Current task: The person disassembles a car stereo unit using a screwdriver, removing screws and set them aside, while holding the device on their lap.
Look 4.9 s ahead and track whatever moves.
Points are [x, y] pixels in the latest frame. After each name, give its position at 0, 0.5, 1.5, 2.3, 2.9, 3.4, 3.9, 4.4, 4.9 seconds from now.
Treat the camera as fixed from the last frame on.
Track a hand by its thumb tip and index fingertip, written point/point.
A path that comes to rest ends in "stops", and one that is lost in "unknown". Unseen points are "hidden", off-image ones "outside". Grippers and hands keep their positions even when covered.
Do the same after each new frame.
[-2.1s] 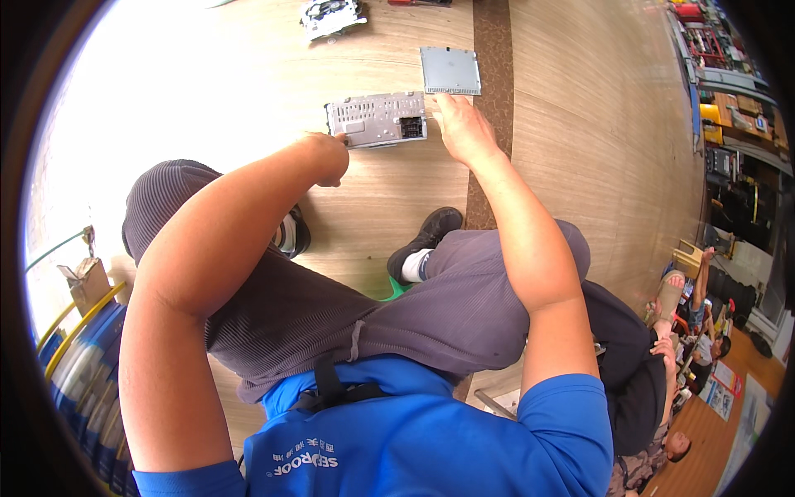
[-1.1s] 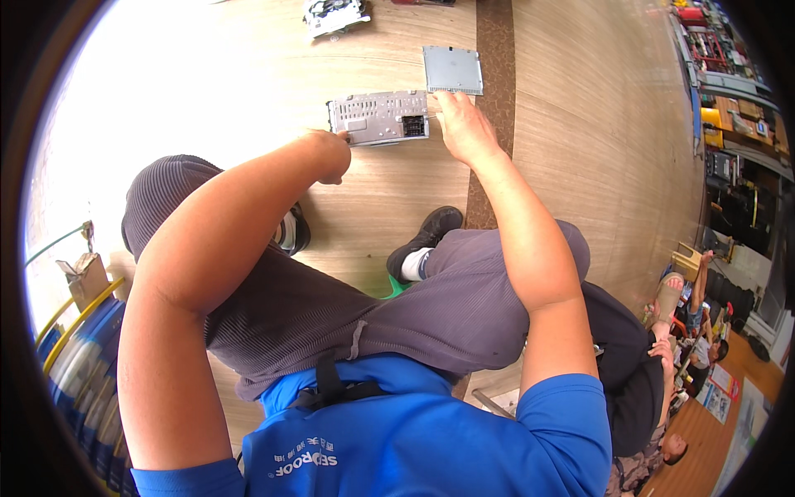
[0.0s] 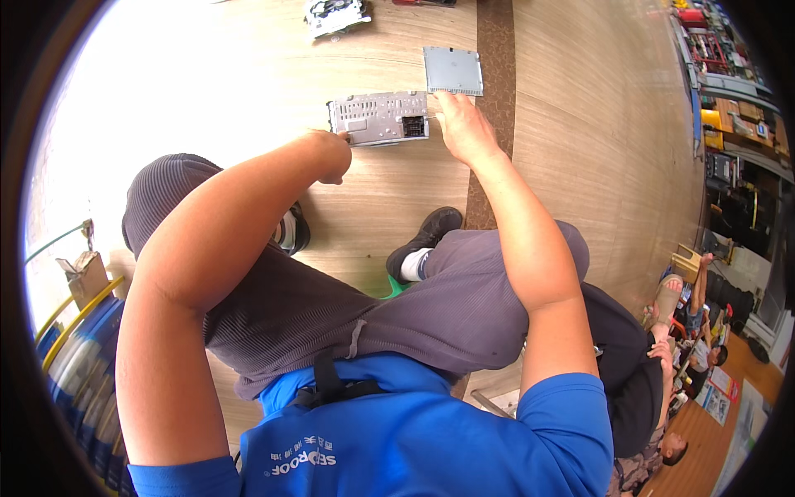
thin metal screwdriver: [434, 116] [431, 116] [432, 116] [431, 116] [435, 117] [433, 118] [450, 139] [483, 143] [472, 111]
left hand: [335, 183]/[331, 166] [334, 184]/[327, 167] [337, 182]/[333, 160] [334, 184]/[326, 168] [337, 182]/[331, 166] [336, 182]/[332, 158] [338, 181]/[329, 165] [343, 190]/[347, 165] [367, 232]/[371, 211]
right hand: [440, 116]/[437, 95] [440, 117]/[440, 99] [439, 117]/[437, 95] [442, 116]/[438, 95] [443, 116]/[437, 101] [443, 113]/[436, 100] [469, 142]/[462, 136] [481, 138]/[484, 139] [471, 118]/[474, 120]

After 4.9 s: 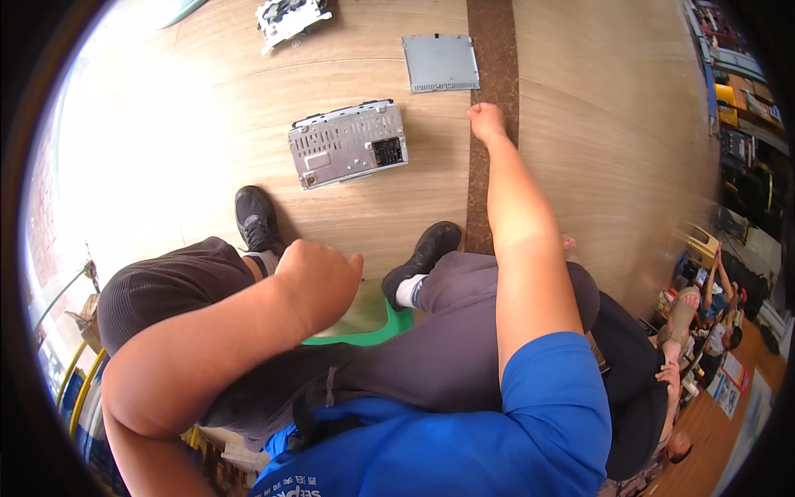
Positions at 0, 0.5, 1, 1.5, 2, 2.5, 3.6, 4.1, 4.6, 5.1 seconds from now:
thin metal screwdriver: [466, 106] [453, 74] [429, 75] [467, 56] [404, 131] [380, 132] [387, 117] [432, 131] [416, 143] [380, 150]
left hand: [341, 292]/[344, 264] [344, 296]/[358, 268] [344, 291]/[350, 271] [352, 276]/[357, 261] [373, 346]/[377, 325] [363, 352]/[367, 328] [358, 342]/[362, 316] [354, 294]/[356, 269] [308, 229]/[311, 190] [308, 234]/[305, 202]
right hand: [466, 113]/[470, 114] [448, 86]/[453, 87] [433, 86]/[437, 87] [449, 68]/[451, 72] [390, 147]/[397, 148] [382, 141]/[392, 137] [385, 136]/[396, 128] [445, 145]/[445, 128] [423, 139]/[421, 131] [396, 151]/[394, 148]

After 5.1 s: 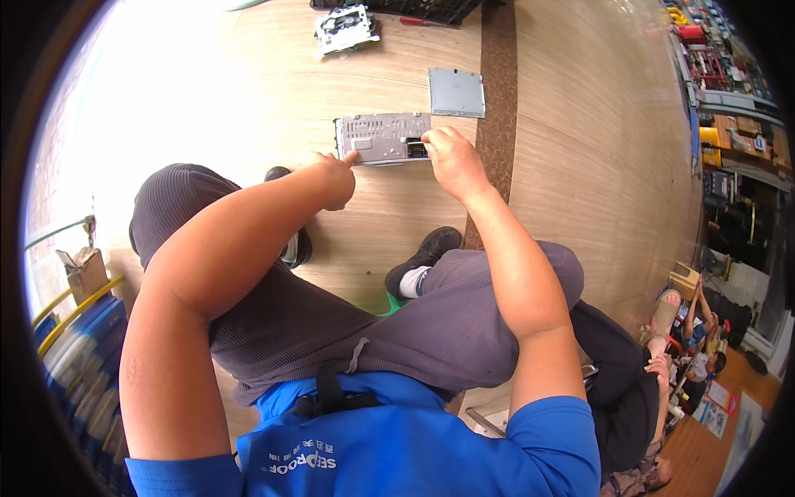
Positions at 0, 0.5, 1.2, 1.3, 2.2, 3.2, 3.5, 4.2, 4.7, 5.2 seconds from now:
right hand: [430, 143]/[427, 141] [427, 141]/[422, 139] [429, 143]/[421, 139] [428, 144]/[420, 140] [425, 143]/[421, 139] [423, 142]/[418, 124] stops

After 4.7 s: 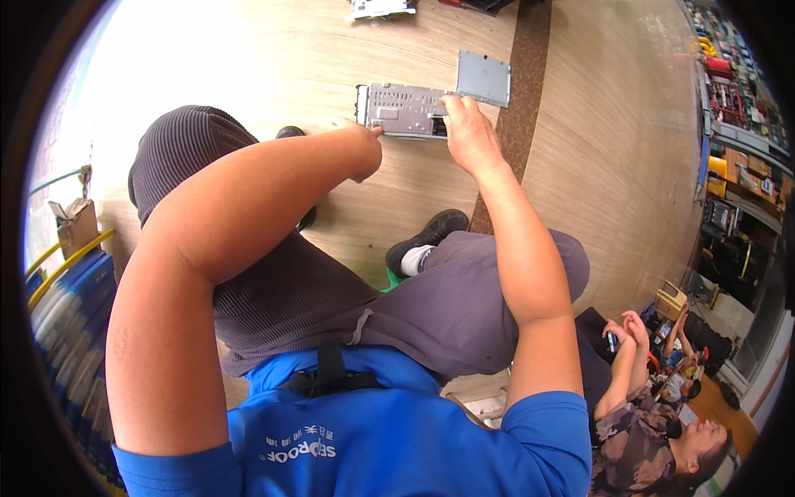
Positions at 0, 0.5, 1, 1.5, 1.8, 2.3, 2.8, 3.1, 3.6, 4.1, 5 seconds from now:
thin metal screwdriver: [440, 116] [436, 115] [436, 117] [436, 116] [438, 115] [437, 116] [435, 116] [436, 116] [436, 116] [497, 94] [527, 123]
right hand: [446, 118]/[445, 102] [446, 120]/[445, 102] [444, 120]/[444, 101] [448, 120]/[448, 101] [445, 121]/[443, 102] [445, 120]/[443, 102] [444, 121]/[440, 104] [449, 116]/[446, 106] [444, 116]/[448, 110] [502, 105]/[506, 97] [515, 131]/[517, 132]

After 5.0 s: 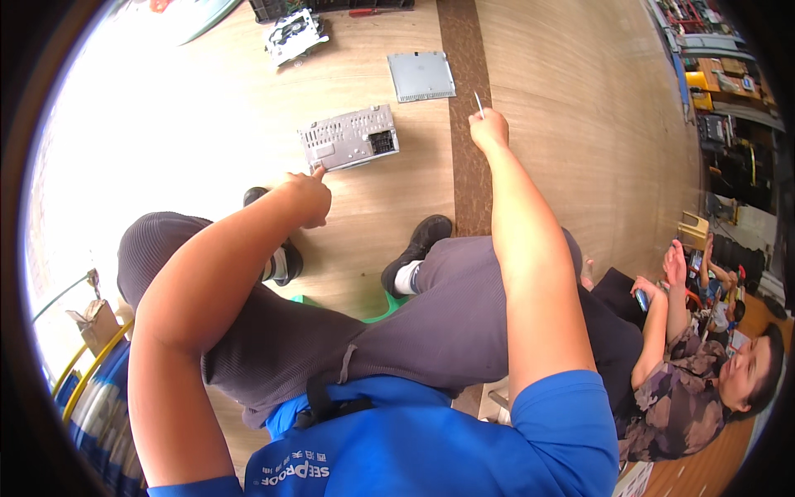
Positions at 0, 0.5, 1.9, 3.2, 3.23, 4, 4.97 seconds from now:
thin metal screwdriver: [479, 106] [450, 104] [437, 86] [438, 70] [441, 65] [433, 72] [453, 73]
left hand: [321, 225]/[316, 200] [314, 226]/[316, 209] [325, 235]/[324, 203] [346, 225]/[345, 198] [354, 216]/[351, 191] [407, 55]/[406, 85] [417, 60]/[411, 90]
right hand: [470, 118]/[473, 118] [442, 115]/[444, 116] [433, 96]/[435, 97] [426, 80]/[430, 83] [427, 76]/[430, 80] [420, 73]/[426, 72] [428, 79]/[433, 78]

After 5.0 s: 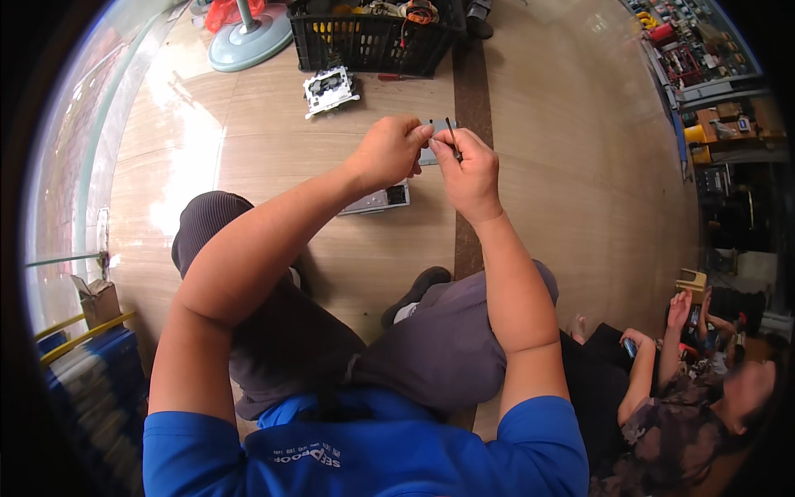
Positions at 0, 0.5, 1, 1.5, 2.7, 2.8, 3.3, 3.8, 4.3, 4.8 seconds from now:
thin metal screwdriver: [453, 138] [434, 131] [411, 153] [411, 153] [423, 154] [428, 150] [425, 158] [418, 161] [416, 162] [412, 163]
left hand: [428, 126]/[422, 149] [377, 198]/[369, 191] [344, 235]/[356, 214] [343, 241]/[358, 222] [340, 239]/[354, 224] [342, 238]/[356, 224] [340, 240]/[345, 224] [340, 239]/[345, 228] [341, 241]/[348, 230] [342, 246]/[345, 224]
right hand: [435, 141]/[439, 141] [424, 146]/[427, 148] [411, 165]/[416, 165] [412, 165]/[417, 164] [410, 163]/[414, 168] [419, 159]/[425, 164] [439, 158]/[438, 154] [430, 161]/[425, 161] [426, 163]/[422, 162] [423, 163]/[417, 165]

